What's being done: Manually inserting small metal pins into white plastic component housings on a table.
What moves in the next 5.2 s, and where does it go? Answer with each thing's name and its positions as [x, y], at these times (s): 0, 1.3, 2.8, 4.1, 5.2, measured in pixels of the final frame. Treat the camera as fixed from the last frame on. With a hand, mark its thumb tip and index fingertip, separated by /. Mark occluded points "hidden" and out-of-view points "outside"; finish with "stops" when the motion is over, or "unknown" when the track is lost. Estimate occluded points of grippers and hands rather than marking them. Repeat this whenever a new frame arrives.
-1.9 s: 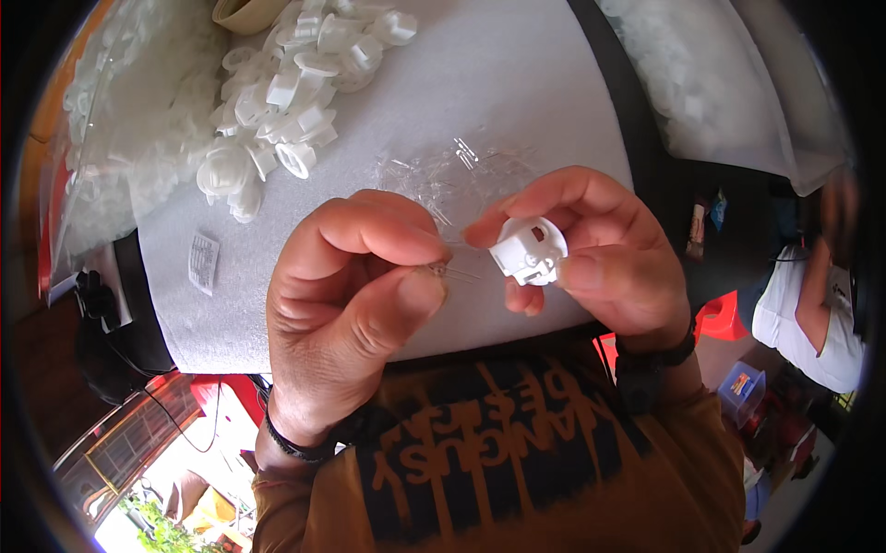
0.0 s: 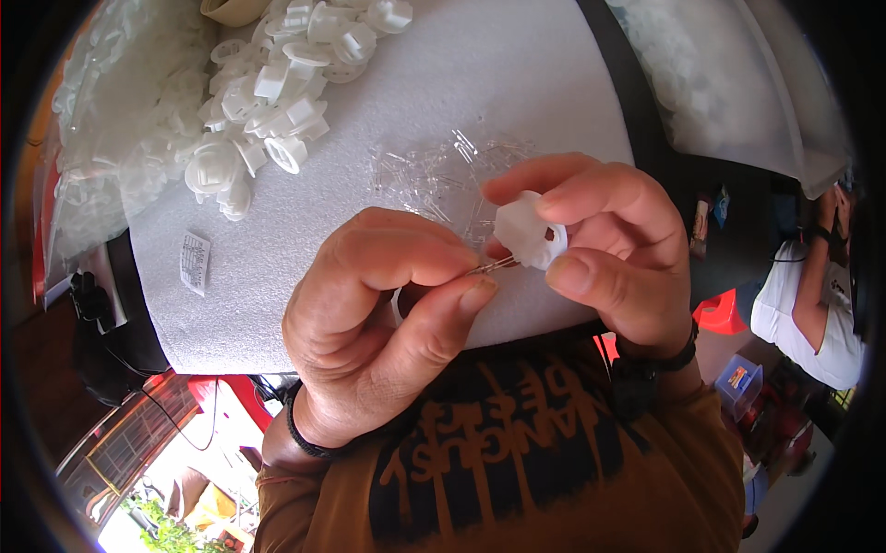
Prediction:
white plastic housing: [530, 231] [511, 261] hidden hidden hidden
small two-legged metal pin: [494, 264] [498, 289] hidden hidden hidden
white plastic housing: hidden hidden hidden [549, 214] [521, 275]
left hand: [481, 299]/[453, 272] [460, 283]/[474, 267] [359, 301]/[346, 282] [364, 303]/[356, 289] [409, 314]/[414, 285]
right hand: [575, 273]/[548, 196] [542, 297]/[514, 239] unknown

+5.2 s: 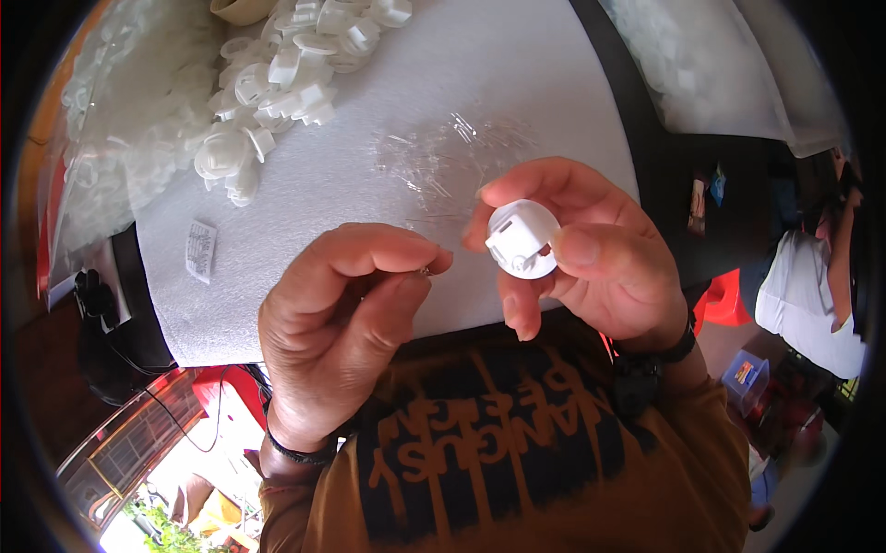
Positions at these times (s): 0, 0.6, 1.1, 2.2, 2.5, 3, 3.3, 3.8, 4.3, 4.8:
white plastic housing: [523, 239] [491, 252] [483, 249] [469, 251] [461, 257] hidden hidden hidden hidden hidden
small two-legged metal pin: [425, 271] [439, 270] [443, 264] [456, 279] [440, 286] hidden hidden hidden hidden hidden
pile of white plastic housings: [288, 76] [288, 76] [288, 76] [288, 76] [288, 76] [288, 76] [288, 76] [277, 67] [316, 57] [343, 87]
left hand: [414, 284]/[419, 252] [416, 279]/[398, 245] [412, 274]/[400, 246] [446, 305]/[428, 277] [431, 300]/[416, 277] [370, 295]/[331, 238] [245, 213]/[198, 155] [307, 165]/[249, 95] [323, 127]/[288, 52] [308, 37]/[264, 20]
right hand: [561, 233]/[485, 189] [523, 228]/[451, 211] [511, 231]/[443, 214] [498, 286]/[455, 204] [493, 295]/[451, 208] unknown

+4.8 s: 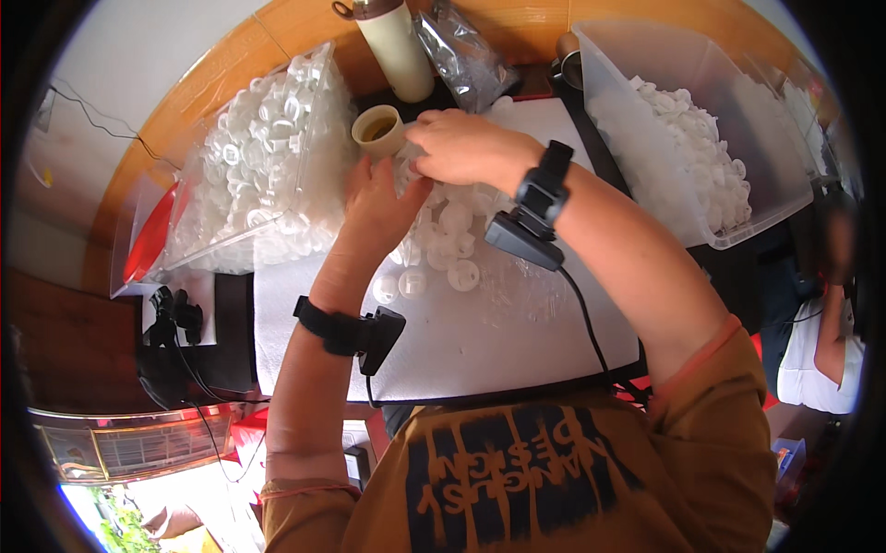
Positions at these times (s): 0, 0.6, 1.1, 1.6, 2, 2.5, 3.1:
pile of white plastic housings: [443, 221] [460, 237] [446, 223] stops
white plastic housing: hidden hidden [505, 253] [508, 248] [517, 250] [520, 242] [529, 216]
left hand: [426, 183]/[391, 157] [444, 222]/[427, 189] [463, 347]/[464, 327] [477, 336]/[484, 320] [474, 338]/[482, 323] [471, 354]/[470, 339] [475, 399]/[474, 389]
right hand: [423, 163]/[425, 141] [451, 176]/[438, 167] [543, 254]/[538, 236] [534, 261]/[516, 247] [541, 266]/[530, 249] [537, 255]/[529, 233] [533, 225]/[534, 210]

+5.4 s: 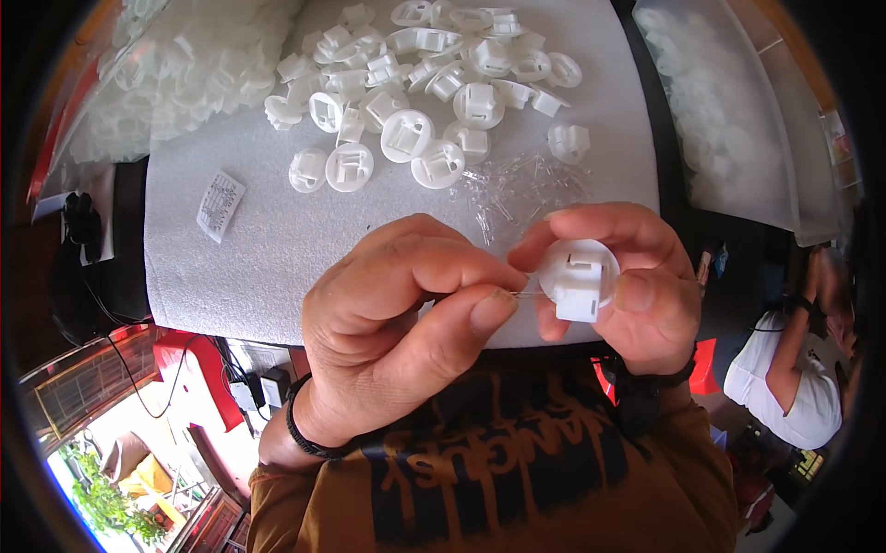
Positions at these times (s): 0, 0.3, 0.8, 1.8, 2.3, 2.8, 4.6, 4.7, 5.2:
small two-legged metal pin: [526, 292] [520, 291] [551, 286] [544, 285] [542, 309] [543, 317] hidden hidden hidden
left hand: [499, 311]/[498, 281] [491, 301]/[492, 276] [511, 288]/[509, 277] [504, 287]/[505, 301] [522, 334]/[505, 323] [522, 348]/[504, 329] [401, 299]/[398, 274] [399, 299]/[399, 276] [437, 285]/[441, 256]
right hand: [633, 282]/[545, 205] [623, 302]/[606, 253] [594, 323]/[610, 240] [585, 295]/[597, 305] [578, 318]/[585, 329] [594, 348]/[602, 268] unknown

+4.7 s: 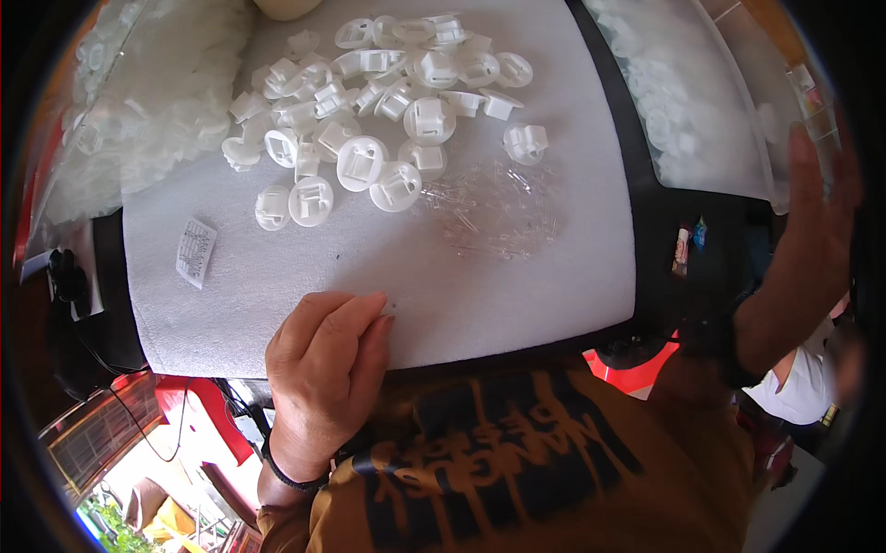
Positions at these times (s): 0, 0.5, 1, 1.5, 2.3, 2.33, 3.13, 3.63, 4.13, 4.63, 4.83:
white plastic housing: [525, 142] [528, 138] [569, 122] [564, 162] [555, 191] [556, 193] [569, 169] [557, 177] [553, 199] [547, 205] [544, 209]
small two-legged metal pin: hidden hidden hidden [419, 253] [520, 238] [523, 238] [531, 239] [526, 218] [522, 220] [521, 232] [518, 235]
left hand: [384, 319]/[379, 297] [418, 301]/[418, 273] [404, 274]/[408, 255] [403, 273]/[403, 249] [471, 271]/[476, 236] [474, 270]/[479, 234] [485, 257]/[489, 231] [498, 227]/[497, 209] [489, 238]/[478, 206] [474, 252]/[487, 228] [472, 254]/[480, 228]

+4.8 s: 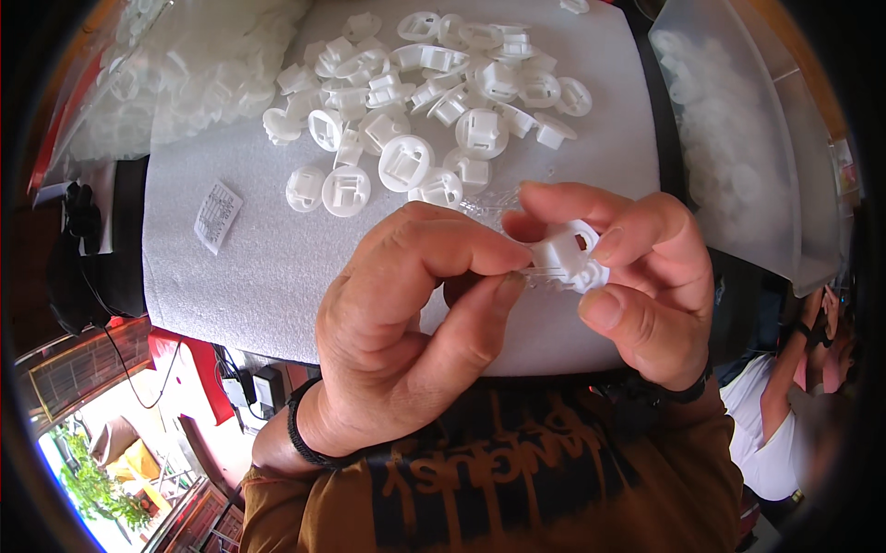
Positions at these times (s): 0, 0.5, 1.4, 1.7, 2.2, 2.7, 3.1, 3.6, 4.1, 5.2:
white plastic housing: [570, 256] [561, 264] [553, 296] hidden hidden hidden hidden hidden hidden hidden
small two-legged metal pin: [540, 275] [537, 288] [521, 304] hidden hidden hidden hidden hidden hidden hidden
white plastic housing: [305, 188] [305, 188] [305, 188] [305, 188] [298, 203] [490, 327] [532, 286] [539, 272] [539, 276] [539, 269]
small two-legged metal pin: hidden hidden hidden hidden hidden [425, 260] [425, 260] [434, 256] [424, 260] [497, 287]
left hand: [492, 284]/[505, 262] [511, 311]/[510, 281] [511, 325]/[503, 296] [367, 301]/[355, 270] [297, 218]/[284, 190] [478, 364]/[469, 300] [395, 292]/[393, 255] [394, 269]/[410, 242] [401, 271]/[398, 260] [480, 310]/[481, 282]
right hand: [604, 314]/[609, 255] [568, 316]/[580, 297] [574, 341]/[572, 284] [844, 254]/[847, 185] [533, 321]/[515, 245] [564, 310]/[459, 282] [566, 276]/[505, 247] [576, 248]/[521, 216] [584, 253]/[532, 222] [587, 272]/[533, 205]

